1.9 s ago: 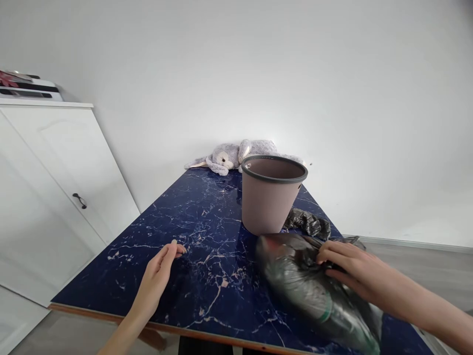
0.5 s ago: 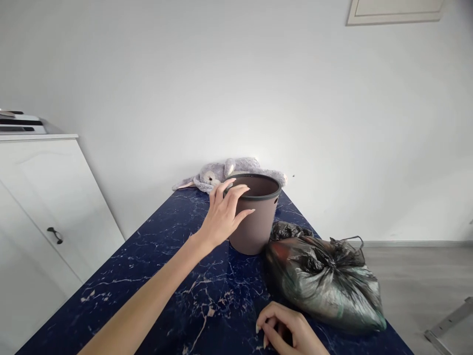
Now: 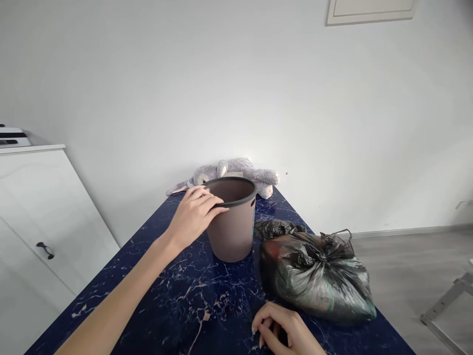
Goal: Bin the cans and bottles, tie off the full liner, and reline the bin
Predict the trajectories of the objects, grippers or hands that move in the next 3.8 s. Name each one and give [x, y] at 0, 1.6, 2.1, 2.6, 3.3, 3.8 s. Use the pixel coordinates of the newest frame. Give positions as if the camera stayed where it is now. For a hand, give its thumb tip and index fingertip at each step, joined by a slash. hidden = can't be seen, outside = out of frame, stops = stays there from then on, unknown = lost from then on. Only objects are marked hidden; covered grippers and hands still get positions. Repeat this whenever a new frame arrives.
mauve waste bin with dark rim: [231, 220] [194, 229] stops
empty black bin liner: [278, 229] [278, 229] [278, 229] [276, 230] [273, 231] [224, 291]
left hand: [226, 207]/[226, 207] [167, 302]/[171, 300] [161, 300]/[167, 300] [159, 301]/[167, 301] [171, 298]/[177, 301] [211, 261]/[219, 249]
right hand: [254, 327]/[253, 334] [258, 320]/[256, 333] [265, 259]/[260, 264] unknown

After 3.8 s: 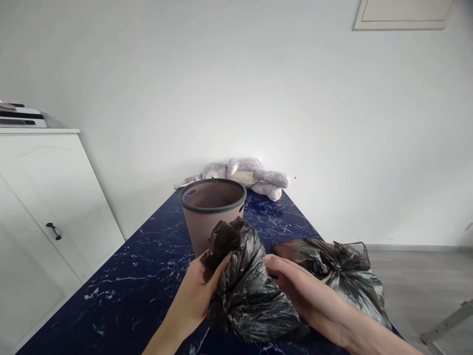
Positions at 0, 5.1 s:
mauve waste bin with dark rim: [211, 217] [227, 223]
left hand: [236, 256]/[238, 244] [224, 238]/[218, 211]

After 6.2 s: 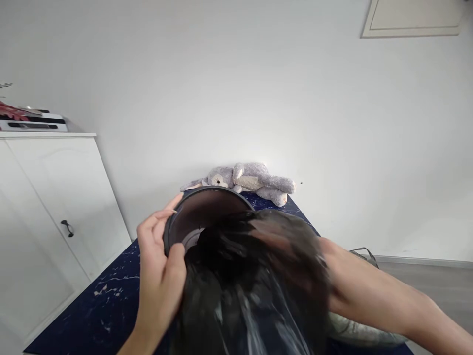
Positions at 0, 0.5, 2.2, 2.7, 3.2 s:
mauve waste bin with dark rim: [203, 219] [216, 272] [205, 263] [220, 250] [259, 219]
empty black bin liner: [248, 281] [217, 228] [202, 224] [217, 216] [259, 197]
left hand: [184, 242]/[174, 216] [180, 204]/[178, 196] unknown
right hand: [282, 267]/[249, 237] [276, 240]/[256, 205] [200, 248]/[204, 225] [218, 236]/[232, 224] [261, 207]/[273, 203]

